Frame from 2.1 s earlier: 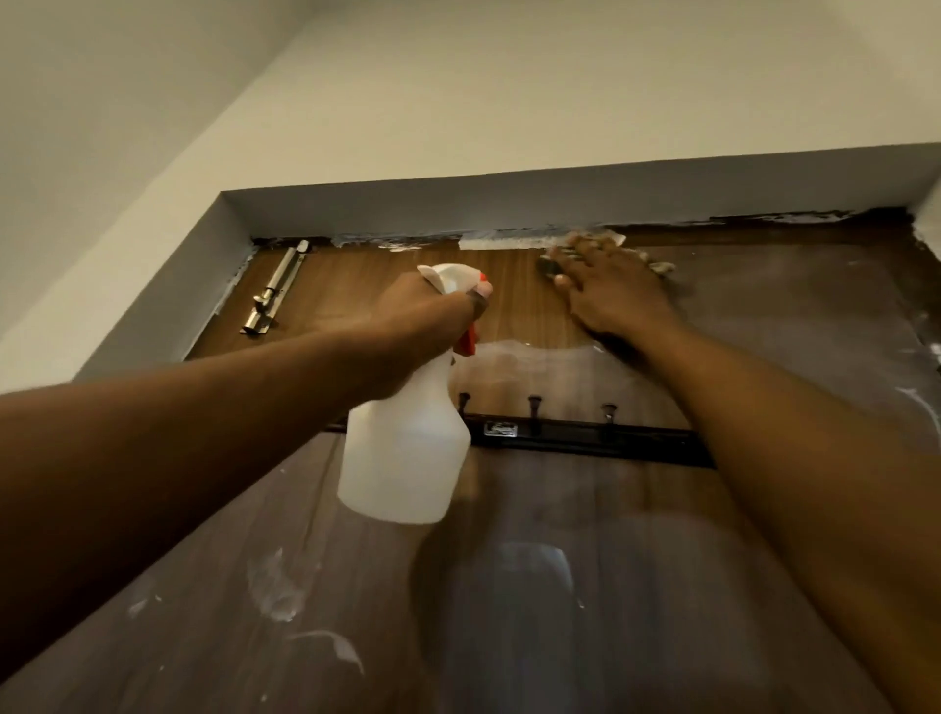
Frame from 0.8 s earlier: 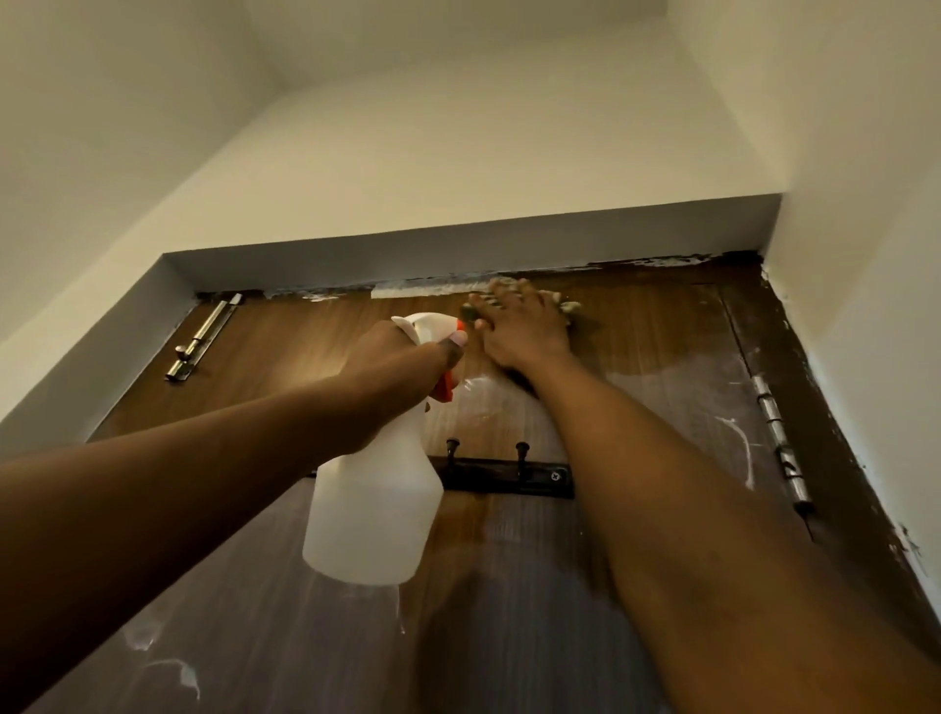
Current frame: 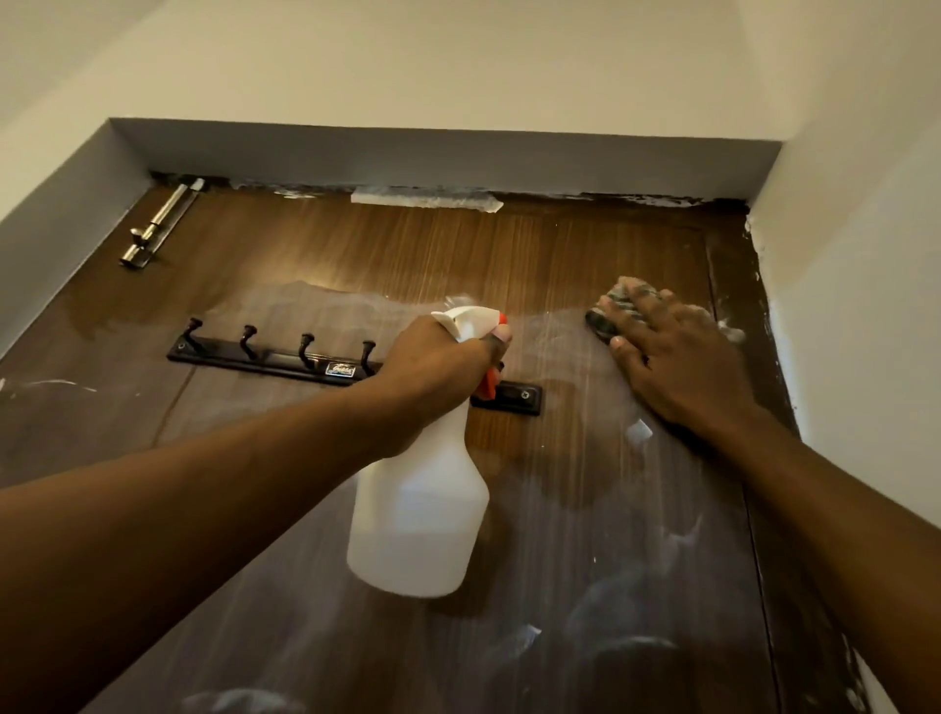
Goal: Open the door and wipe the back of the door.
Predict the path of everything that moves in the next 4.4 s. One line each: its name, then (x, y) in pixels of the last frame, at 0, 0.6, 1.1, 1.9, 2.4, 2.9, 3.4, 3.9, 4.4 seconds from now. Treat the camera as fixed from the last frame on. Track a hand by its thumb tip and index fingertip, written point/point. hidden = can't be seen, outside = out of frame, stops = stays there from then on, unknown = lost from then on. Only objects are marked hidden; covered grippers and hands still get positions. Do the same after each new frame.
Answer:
white spray bottle with red nozzle: (428, 468) (334, 487) (257, 478) (177, 492) (128, 491) (57, 461) outside outside outside
patterned cleaning cloth: (644, 317) (634, 339) (520, 336) (480, 332) (394, 336) (297, 317) (272, 294) (236, 295) (108, 319)
left hand: (506, 321)/(487, 329) (424, 341)/(410, 340) (345, 327)/(328, 323) (266, 340)/(264, 339) (211, 339)/(213, 335) (140, 314)/(143, 308) (72, 309)/(81, 307) (13, 314)/(19, 309) outside
right hand: (618, 336)/(615, 295) (622, 369)/(603, 334) (522, 364)/(486, 339) (495, 342)/(452, 328) (406, 351)/(373, 343) (281, 341)/(276, 329) (278, 297)/(232, 277) (221, 291)/(215, 252) (70, 335)/(116, 291)

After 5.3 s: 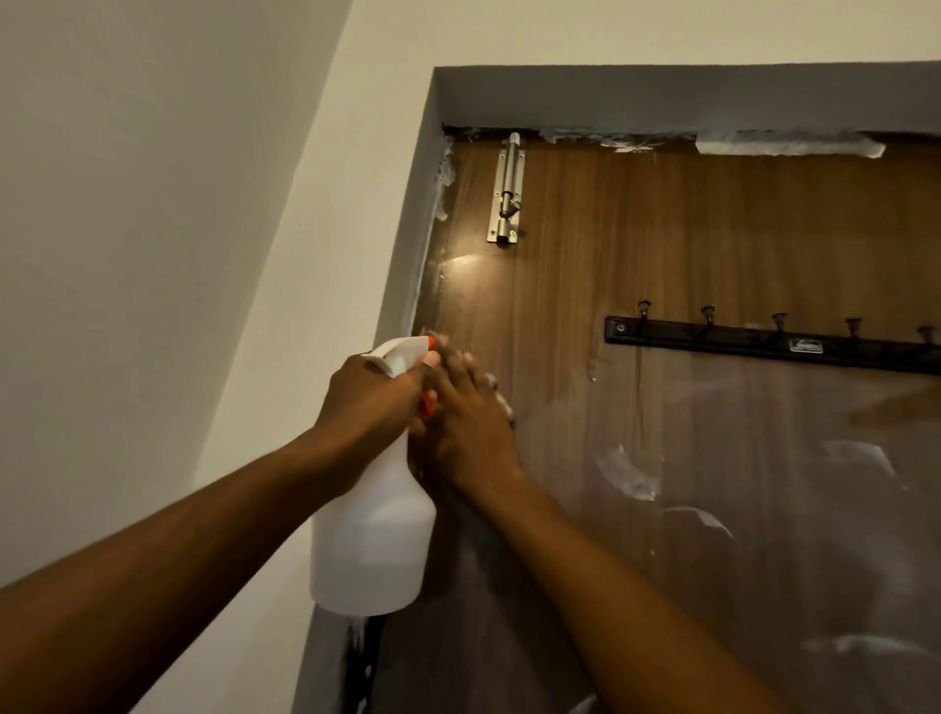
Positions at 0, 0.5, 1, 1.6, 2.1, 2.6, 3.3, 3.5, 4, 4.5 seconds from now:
white spray bottle with red nozzle: (379, 489) (436, 551) (491, 556) (604, 585) (667, 590) (737, 599) (938, 625) outside outside outside
patterned cleaning cloth: (459, 389) (588, 430) (646, 429) (703, 421) (782, 456) (833, 423) outside outside outside outside
left hand: (434, 345)/(423, 355) (525, 429)/(482, 396) (569, 421)/(533, 428) (678, 452)/(622, 424) (726, 445)/(668, 424) (797, 457)/(730, 435) outside outside outside outside
right hand: (419, 432)/(430, 370) (563, 465)/(579, 408) (636, 469)/(638, 411) (695, 459)/(690, 403) (779, 502)/(768, 442) (809, 463)/(814, 403) outside outside outside outside

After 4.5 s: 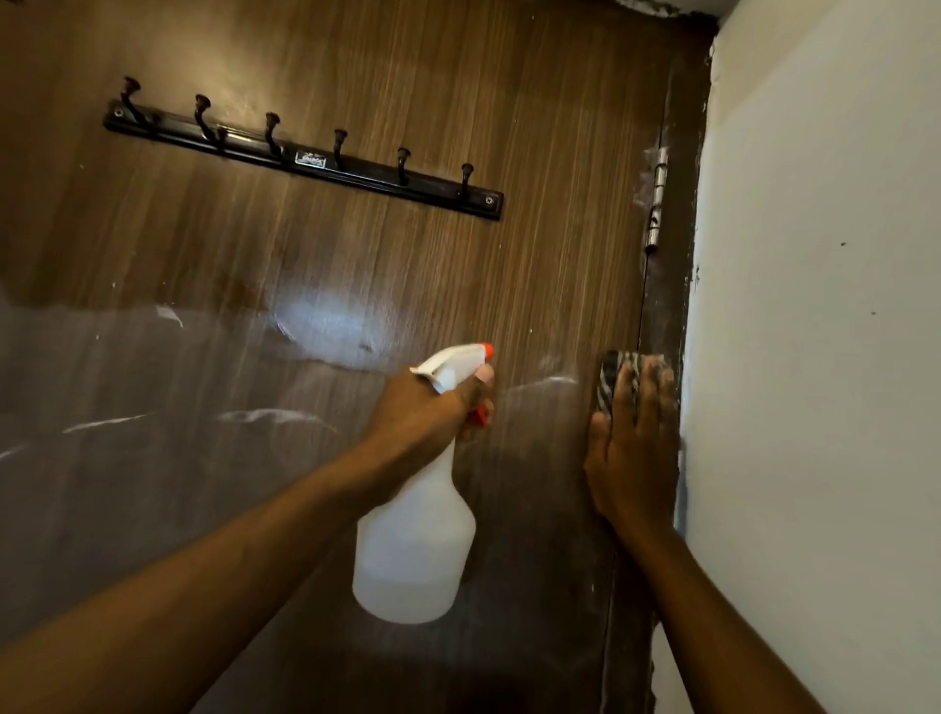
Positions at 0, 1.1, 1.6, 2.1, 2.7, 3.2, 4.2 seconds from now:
white spray bottle with red nozzle: (422, 498) (293, 618) (196, 617) (83, 615) outside outside outside
patterned cleaning cloth: (632, 384) (531, 358) (501, 398) (441, 427) (302, 386) (214, 405) outside
left hand: (487, 363)/(482, 359) (370, 454)/(362, 434) (283, 453)/(279, 427) (200, 461)/(188, 425) outside/(5, 411) outside outside
right hand: (604, 413)/(636, 369) (497, 387)/(522, 343) (469, 426)/(494, 377) (407, 456)/(438, 406) (269, 420)/(303, 368) (191, 445)/(200, 386) outside

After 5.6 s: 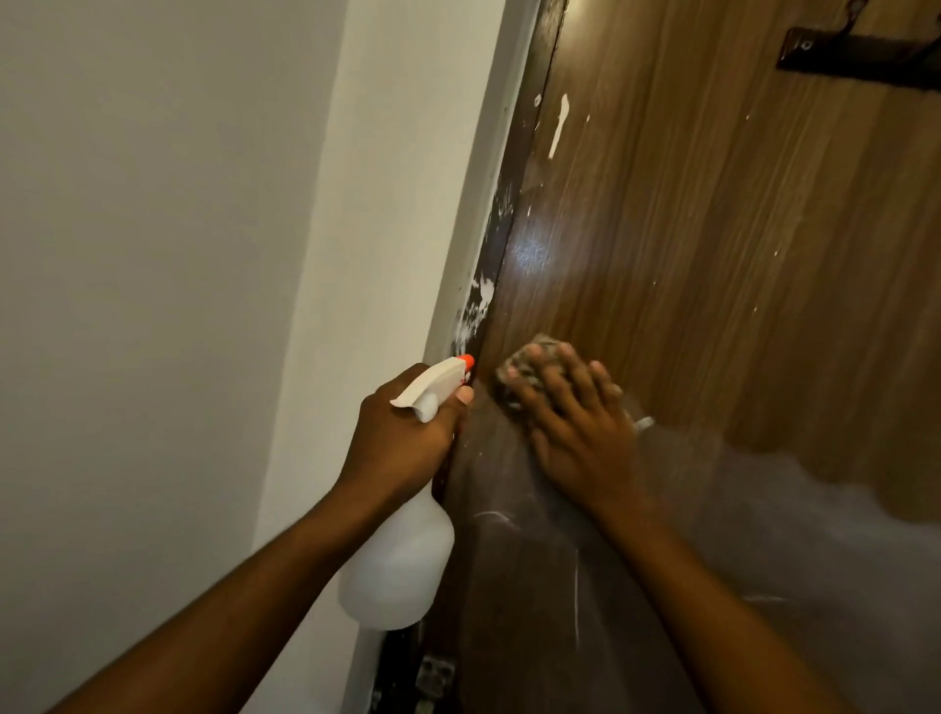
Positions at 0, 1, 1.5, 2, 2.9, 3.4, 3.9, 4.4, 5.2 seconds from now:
white spray bottle with red nozzle: (406, 506) (455, 595) (531, 616) (626, 663) outside outside outside outside outside
patterned cleaning cloth: (550, 378) (564, 434) (662, 428) (813, 449) (937, 574) outside outside outside outside
left hand: (472, 386)/(446, 369) (515, 485)/(483, 456) (587, 511)/(553, 484) (696, 552)/(676, 521) (835, 619)/(833, 585) (919, 652)/(900, 616) outside outside outside
right hand: (531, 414)/(524, 365) (545, 466)/(542, 421) (630, 456)/(646, 410) (768, 462)/(823, 425) (886, 593)/(936, 547) (939, 639)/outside outside outside outside

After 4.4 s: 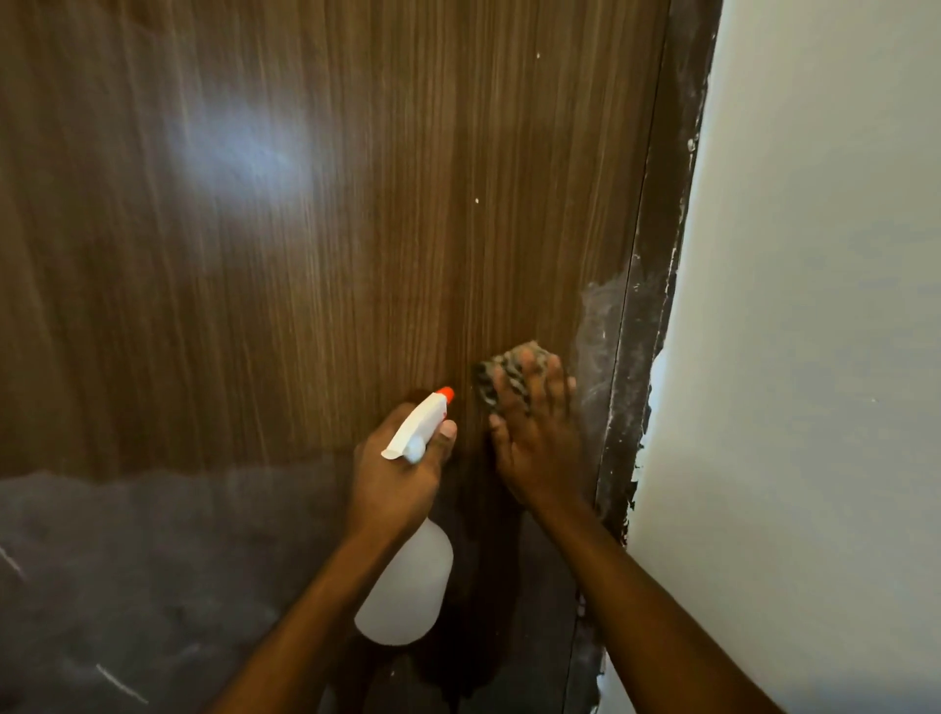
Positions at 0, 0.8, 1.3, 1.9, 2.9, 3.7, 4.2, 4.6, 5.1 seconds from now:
white spray bottle with red nozzle: (406, 530) (461, 689) outside outside outside outside outside outside outside
patterned cleaning cloth: (519, 378) (606, 425) (502, 441) (372, 479) (238, 469) (80, 565) outside outside outside
left hand: (450, 428)/(436, 409) (495, 558)/(487, 541) (452, 606)/(434, 598) (320, 592)/(302, 580) (112, 640)/(86, 627) outside outside outside outside
right hand: (496, 412)/(505, 365) (570, 441)/(605, 405) (472, 474)/(480, 425) (360, 520)/(337, 484) (225, 512)/(197, 467) (80, 617)/(22, 580) outside outside outside

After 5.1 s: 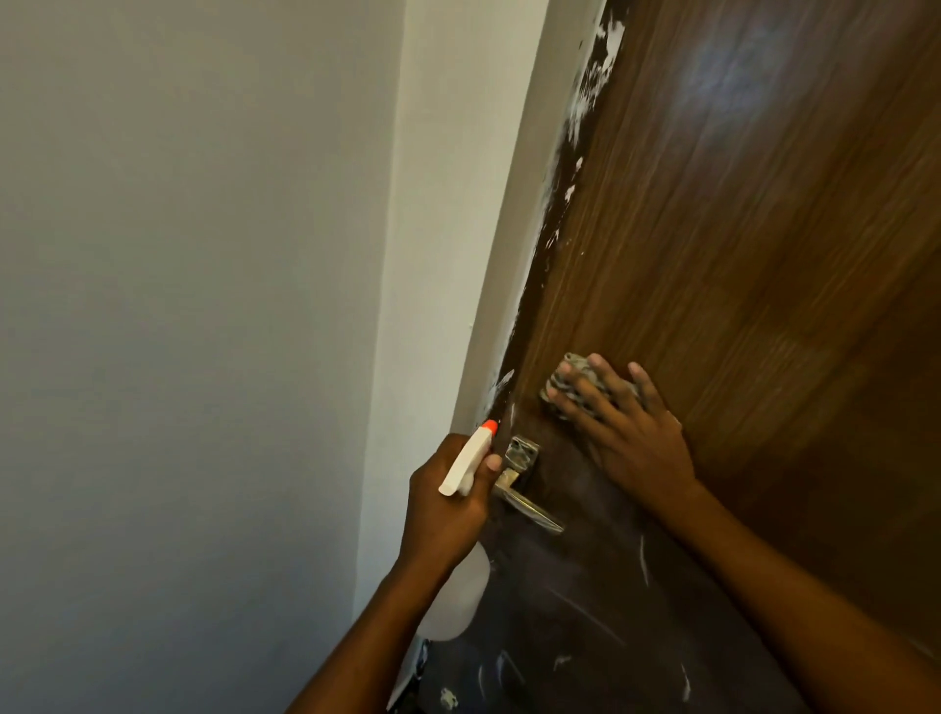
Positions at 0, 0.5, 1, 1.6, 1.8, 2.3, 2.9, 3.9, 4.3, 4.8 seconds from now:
white spray bottle with red nozzle: (456, 545) (440, 595) (424, 586) (421, 584) (414, 590) (408, 602) (416, 612) (433, 591) (412, 595) (401, 609)
patterned cleaning cloth: (588, 390) (568, 418) (556, 422) (523, 443) (520, 442) (516, 436) (515, 443) (567, 526) (526, 496) (531, 500)
left hand: (499, 456)/(495, 436) (476, 496)/(460, 477) (471, 501)/(457, 485) (476, 508)/(460, 496) (457, 513)/(447, 500) (455, 524)/(443, 507) (460, 535)/(452, 513) (484, 516)/(473, 495) (460, 520)/(450, 499) (453, 532)/(441, 512)
right hand: (577, 428)/(563, 377) (571, 452)/(532, 417) (565, 452)/(526, 419) (528, 482)/(496, 451) (534, 486)/(500, 456) (508, 477)/(483, 451) (504, 483)/(482, 454) (542, 545)/(534, 494) (487, 536)/(488, 474) (519, 565)/(495, 502)

